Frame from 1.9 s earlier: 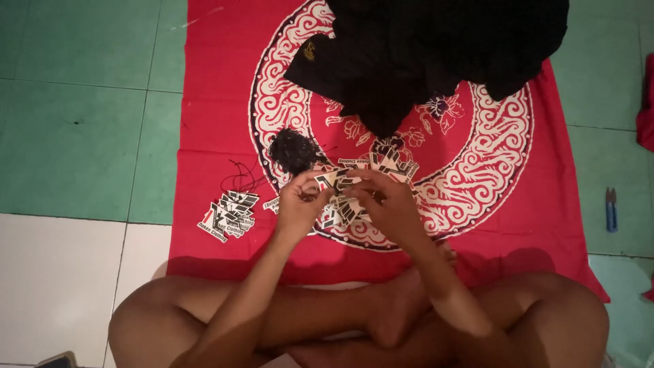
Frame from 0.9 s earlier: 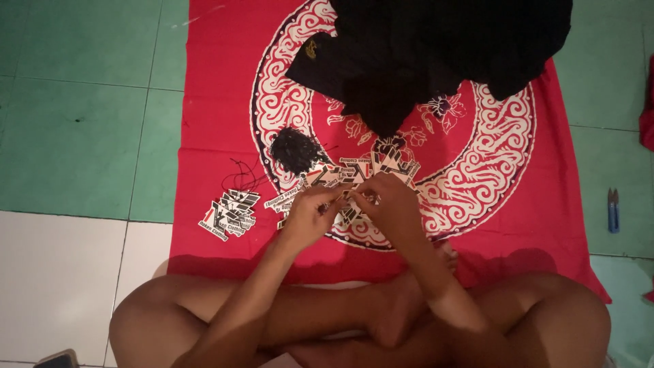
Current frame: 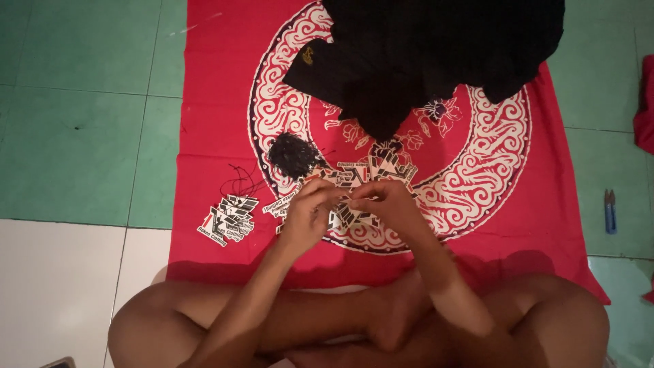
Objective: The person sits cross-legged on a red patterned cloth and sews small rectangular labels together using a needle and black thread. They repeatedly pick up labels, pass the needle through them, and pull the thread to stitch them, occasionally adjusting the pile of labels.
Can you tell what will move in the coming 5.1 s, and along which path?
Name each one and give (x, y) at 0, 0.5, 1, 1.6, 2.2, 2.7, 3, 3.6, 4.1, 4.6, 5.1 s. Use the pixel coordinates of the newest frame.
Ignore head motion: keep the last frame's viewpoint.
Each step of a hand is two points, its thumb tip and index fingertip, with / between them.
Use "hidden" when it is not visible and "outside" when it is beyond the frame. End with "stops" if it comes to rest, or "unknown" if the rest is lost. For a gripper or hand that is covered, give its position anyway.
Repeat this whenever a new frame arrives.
white printed logo label: (341, 192) (278, 186) (242, 212) (239, 222) (230, 219) (237, 219) (237, 219) (232, 215) (232, 222) (218, 235) (222, 225)
left hand: (332, 197)/(348, 193) (277, 190)/(279, 179) (239, 210)/(244, 202) (233, 223)/(236, 212) (210, 224)/(215, 214) (214, 202)/(211, 194) (220, 197)/(220, 188) (217, 227)/(213, 209) (215, 223)/(217, 214) (207, 234)/(213, 220) (213, 216)/(214, 207)
right hand: (349, 208)/(351, 199) (376, 180)/(376, 178) (349, 201)/(350, 195) (263, 223)/(258, 221) (247, 218)/(245, 212) (313, 189)/(308, 179) (342, 176)/(337, 166) (273, 226)/(266, 218) (269, 241)/(261, 232) (228, 243)/(216, 209) (245, 205)/(244, 202)

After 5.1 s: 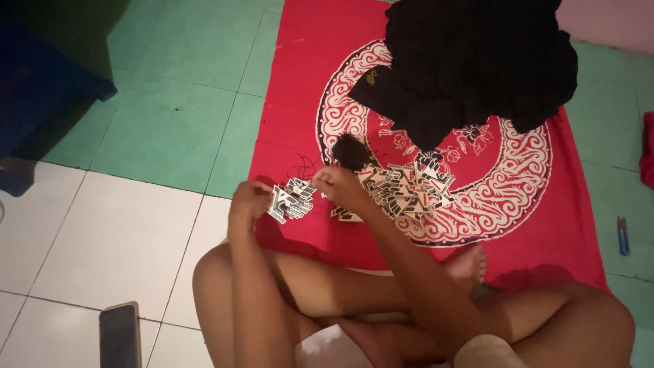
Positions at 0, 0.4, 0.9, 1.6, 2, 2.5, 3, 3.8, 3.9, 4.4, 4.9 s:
white printed logo label: hidden hidden hidden (439, 179) (431, 173) (335, 154) (326, 152) (329, 153) stops
bundle of black strings: (350, 152) (350, 152) (350, 152) (350, 152) (350, 152) (350, 152) (343, 153) (360, 142) (363, 143) (369, 138) (378, 133)
left hand: (273, 198)/(273, 192) (278, 197)/(275, 195) (354, 189)/(356, 180) (386, 188)/(388, 184) (391, 182)/(390, 169) (329, 154)/(327, 147) (321, 154)/(318, 148) (323, 154)/(322, 148) (323, 155)/(322, 149) (328, 154)/(328, 149) (329, 153)/(328, 148)
right hand: (313, 184)/(312, 182) (315, 181)/(313, 173) (432, 197)/(438, 175) (438, 189)/(449, 169) (425, 185)/(438, 155) (379, 180)/(379, 166) (348, 166)/(345, 142) (374, 155)/(374, 143) (375, 151)/(375, 145) (377, 134)/(381, 131) (391, 106)/(389, 103)

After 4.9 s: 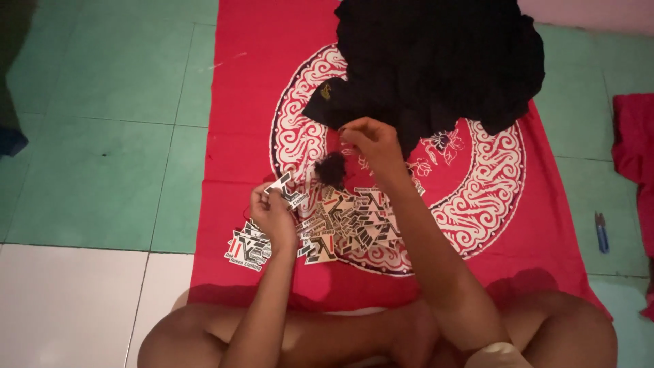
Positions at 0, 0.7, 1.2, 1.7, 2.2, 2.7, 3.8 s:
white printed logo label: (286, 190) (286, 192) (289, 192) (295, 182) (317, 197) (327, 171) (365, 237)
bundle of black strings: (331, 170) (327, 167) (327, 166) (330, 165) (317, 173) (329, 162) (329, 159)
left hand: (281, 193)/(279, 187) (282, 193)/(280, 186) (283, 192)/(280, 185) (297, 190)/(293, 181) (326, 200)/(333, 191) (328, 174)/(330, 166) (358, 238)/(355, 223)
right hand: (342, 135)/(339, 133) (354, 170)/(355, 166) (356, 177)/(356, 177) (336, 128)/(333, 122) (324, 152)/(318, 146) (368, 141)/(361, 136) (387, 240)/(379, 230)

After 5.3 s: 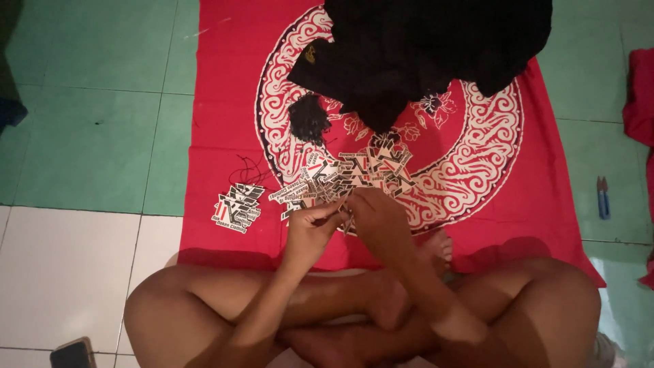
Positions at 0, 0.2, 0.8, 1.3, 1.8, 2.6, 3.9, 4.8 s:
white printed logo label: (341, 208) (336, 196) (339, 206) (307, 193) (312, 191) (341, 195) (339, 203) (334, 201)
left hand: (348, 216)/(346, 200) (340, 211)/(339, 186) (342, 204)/(342, 196) (316, 193)/(318, 187) (323, 191)/(324, 185) (336, 202)/(334, 185) (337, 204)/(343, 195) (334, 204)/(343, 201)
right hand: (351, 203)/(351, 204) (348, 199)/(351, 195) (343, 207)/(347, 200) (359, 208)/(356, 203) (375, 209)/(369, 197) (352, 194)/(349, 190) (346, 206)/(341, 198) (340, 207)/(343, 200)

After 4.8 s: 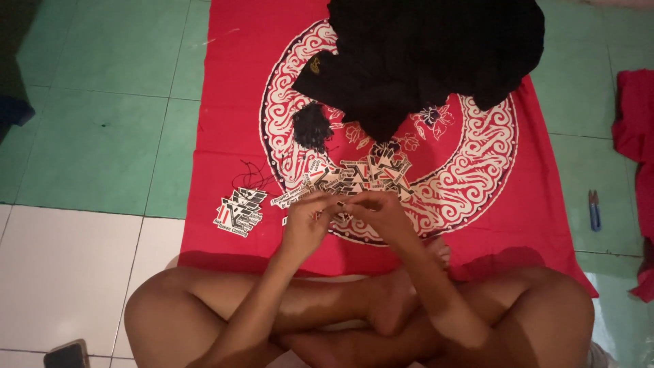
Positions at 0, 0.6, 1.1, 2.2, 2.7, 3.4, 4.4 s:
white printed logo label: (338, 204) (323, 201) (285, 205) (231, 221) stops
white printed logo label: hidden hidden hidden hidden (389, 179) (358, 186) (362, 166)
left hand: (338, 208)/(347, 204) (326, 201)/(332, 195) (283, 207)/(287, 192) (272, 193)/(273, 181) (313, 196)/(320, 191) (340, 193)/(332, 170) (337, 191)/(339, 178)
right hand: (344, 211)/(346, 204) (388, 175)/(384, 178) (369, 184)/(370, 186) (390, 188)/(391, 174) (391, 189)/(407, 160) (350, 203)/(362, 176) (370, 172)/(368, 165)

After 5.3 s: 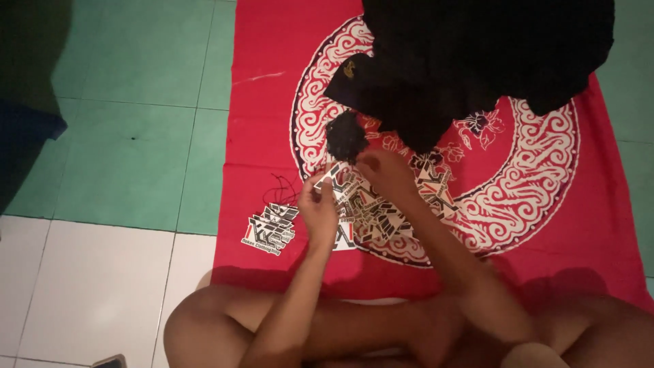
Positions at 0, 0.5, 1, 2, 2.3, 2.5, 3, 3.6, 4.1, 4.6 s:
white printed logo label: (329, 176) (324, 178) (333, 179) (359, 189) (362, 183) (359, 186) (384, 191) (392, 202) (390, 206) (388, 206)
bundle of black strings: (345, 136) (343, 136) (344, 138) (357, 174) (354, 168) (350, 159) stops
left hand: (331, 181)/(332, 177) (331, 180)/(331, 178) (339, 178)/(341, 178) (365, 189)/(365, 186) (360, 182)/(360, 179) (359, 182)/(362, 179) (365, 199)/(365, 186) (384, 211)/(385, 200) (384, 206)/(385, 201) (382, 203)/(384, 200)
right hand: (356, 164)/(358, 154) (343, 154)/(350, 150) (356, 126)/(357, 126) (357, 169)/(356, 173) (410, 139)/(405, 148) (433, 177)/(430, 185) (429, 206)/(438, 213) (397, 209)/(395, 205) (399, 203)/(400, 201) (395, 208)/(397, 203)

